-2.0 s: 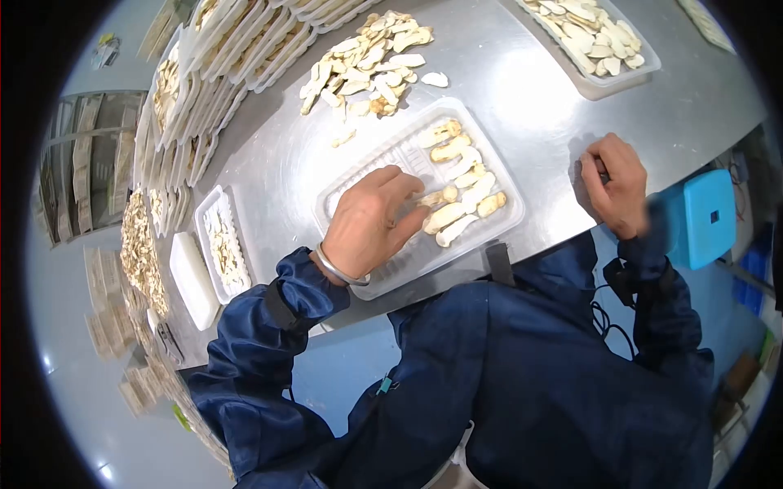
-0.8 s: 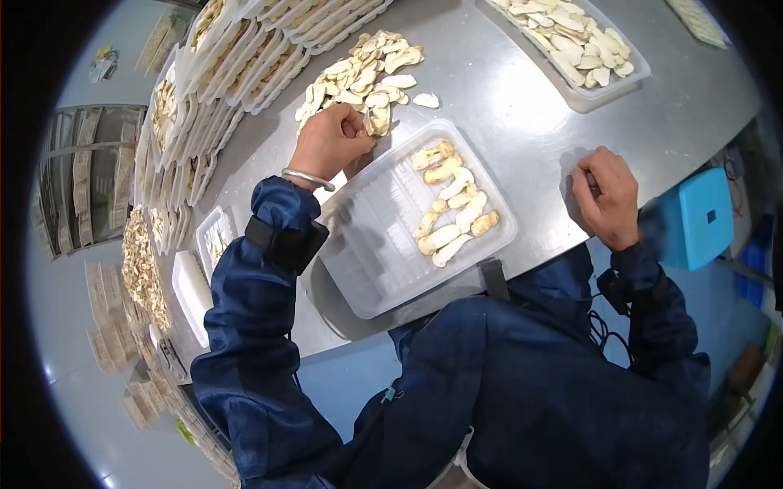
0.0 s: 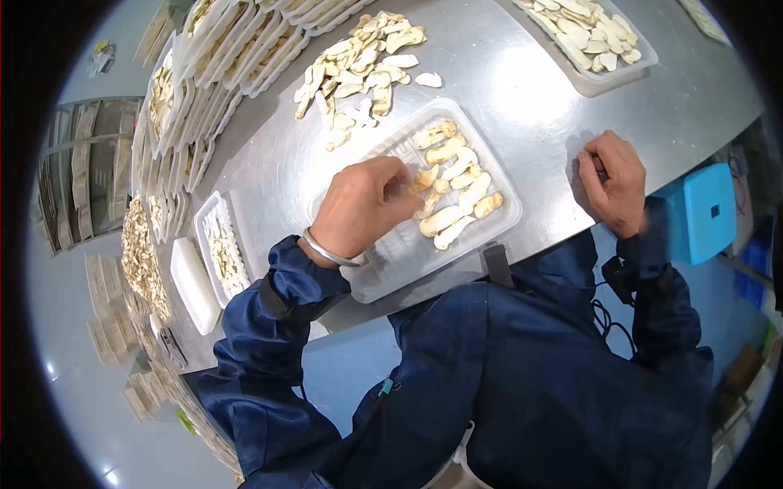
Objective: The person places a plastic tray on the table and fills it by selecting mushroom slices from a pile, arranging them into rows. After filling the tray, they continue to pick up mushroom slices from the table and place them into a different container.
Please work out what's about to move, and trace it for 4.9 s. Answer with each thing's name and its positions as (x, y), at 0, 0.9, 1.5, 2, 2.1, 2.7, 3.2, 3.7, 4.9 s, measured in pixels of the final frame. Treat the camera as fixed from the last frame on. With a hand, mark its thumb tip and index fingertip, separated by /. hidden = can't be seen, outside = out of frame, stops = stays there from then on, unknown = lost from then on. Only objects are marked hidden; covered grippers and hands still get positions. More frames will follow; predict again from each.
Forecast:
thin white mushroom slice: (360, 117) (360, 112) (405, 165) (409, 175) stops
small pale mushroom slice: (366, 109) (366, 109) (366, 109) (366, 109) (366, 109) (366, 109) (366, 109) (366, 109) (405, 164)
left hand: (413, 202)/(401, 186) (352, 126)/(355, 115) (399, 173)/(403, 164) (358, 129)/(355, 119) (367, 150)/(363, 142) (407, 179)/(397, 175) (402, 172)/(398, 172) (397, 156)/(398, 150) (391, 160)/(390, 156)

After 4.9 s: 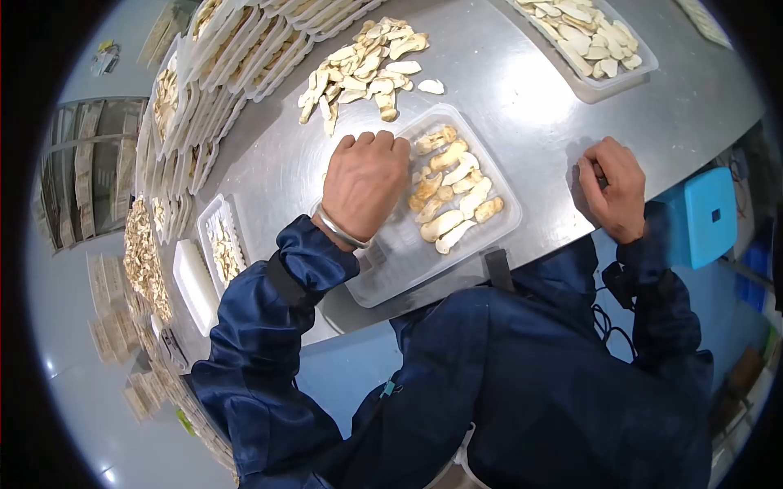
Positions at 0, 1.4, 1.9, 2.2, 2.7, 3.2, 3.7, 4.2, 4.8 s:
short thick mushroom slice: (387, 106) (382, 101) (371, 104) (404, 152) (399, 158) (399, 158) (406, 157) stops
curved white mushroom slice: hidden hidden hidden (381, 109) (381, 109) (381, 109) (376, 110) (341, 106) (371, 174)
left hand: (393, 166)/(393, 162) (389, 116)/(367, 117) (365, 117)/(367, 110) (396, 161)/(391, 148) (367, 156)/(366, 145) (382, 176)/(377, 173) (365, 117)/(361, 108) (337, 114)/(335, 109) (355, 186)/(356, 175)

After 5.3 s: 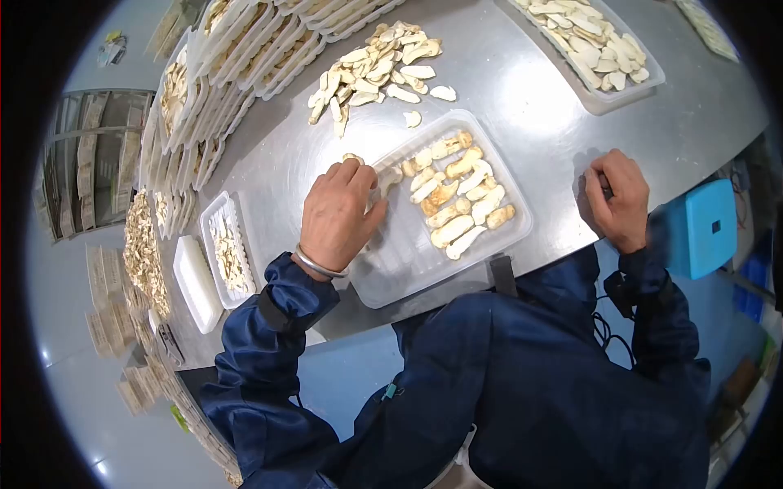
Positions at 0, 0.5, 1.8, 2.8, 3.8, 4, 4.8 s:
narrow beige mushroom slice: hidden hidden hidden (399, 95) (396, 203) (401, 203) (401, 216)
left hand: (378, 201)/(370, 188) (344, 164)/(336, 155) (383, 206)/(370, 196) (388, 100)/(393, 93) (385, 214)/(382, 206) (389, 214)/(387, 206) (389, 230)/(385, 214)

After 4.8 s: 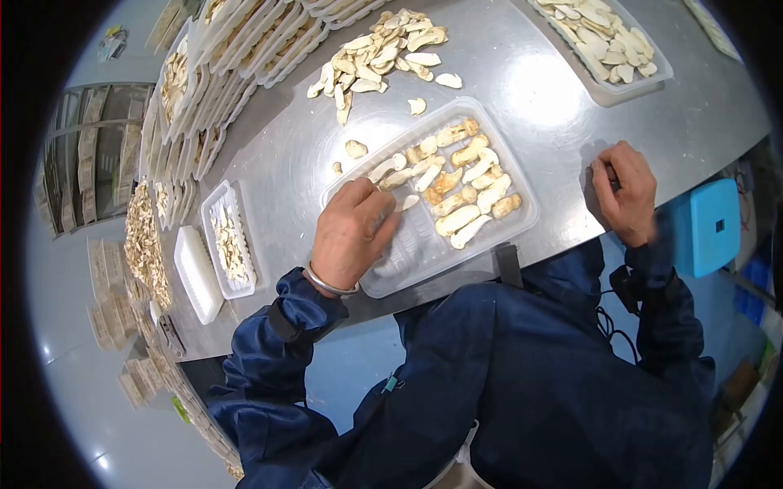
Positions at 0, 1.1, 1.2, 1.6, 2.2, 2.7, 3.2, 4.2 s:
narrow beige mushroom slice: (405, 204) (403, 187) (403, 187) (403, 187) (396, 191) stops
round-capped mushroom slice: hidden hidden hidden hidden hidden (422, 39) (395, 178) (406, 201)
left hand: (392, 219)/(389, 202) (389, 203)/(387, 197) (391, 206)/(390, 199) (395, 200)/(388, 197) (377, 78)/(378, 68) (417, 47)/(412, 41) (378, 188)/(383, 177) (389, 206)/(392, 193)

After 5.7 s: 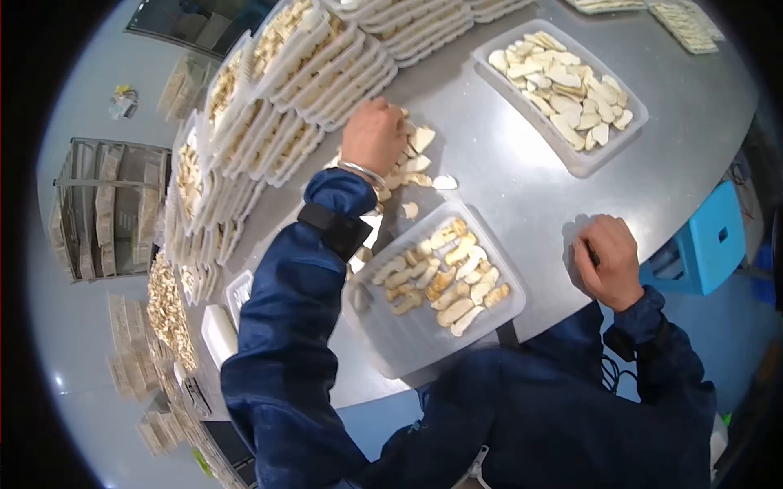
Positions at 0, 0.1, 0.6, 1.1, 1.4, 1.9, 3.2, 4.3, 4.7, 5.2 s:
small tan mushroom slice: hidden (402, 113) (363, 207) (392, 320) (399, 311) (419, 313) (425, 310) stops
oblong cream mushroom slice: hidden hidden hidden hidden hidden hidden (338, 175) (422, 326) stops
left hand: (399, 128)/(395, 127) (401, 130)/(396, 129) (360, 215)/(362, 205) (398, 329)/(395, 315) (391, 312)/(394, 308) (408, 317)/(407, 315) (338, 183)/(331, 177) (397, 314)/(397, 306) (354, 147)/(355, 134) (366, 145)/(368, 132)

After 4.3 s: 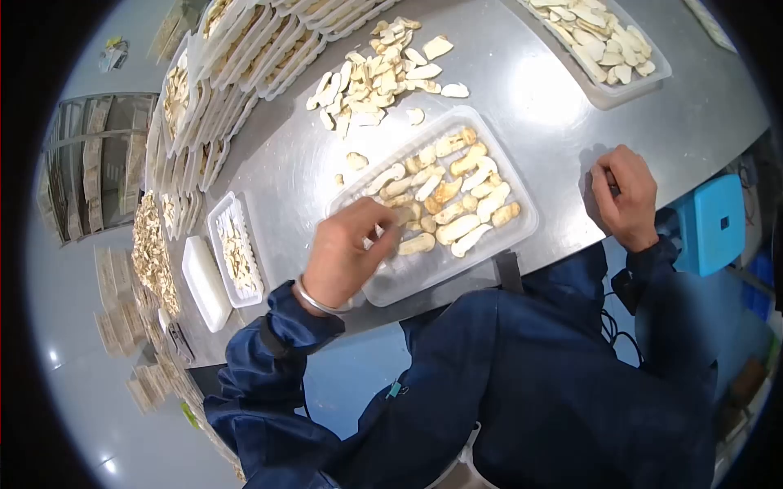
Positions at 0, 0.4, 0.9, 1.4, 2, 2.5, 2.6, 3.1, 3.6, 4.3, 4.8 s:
golden mushroom slice: hidden hidden (376, 48) (421, 234) (434, 258) stops
stubby mushroom piece: (356, 160) (356, 160) (356, 160) (356, 160) (356, 160) (358, 162) (359, 161) (348, 164) (362, 226) (409, 275) (412, 275)
left hand: (390, 228)/(391, 217) (357, 55)/(359, 44) (369, 57)/(372, 45) (404, 244)/(407, 228) (408, 251)/(406, 236) (353, 169)/(357, 152) (355, 166)/(353, 152) (351, 169)/(343, 158) (351, 230)/(352, 222) (395, 270)/(398, 260) (345, 130)/(333, 124)

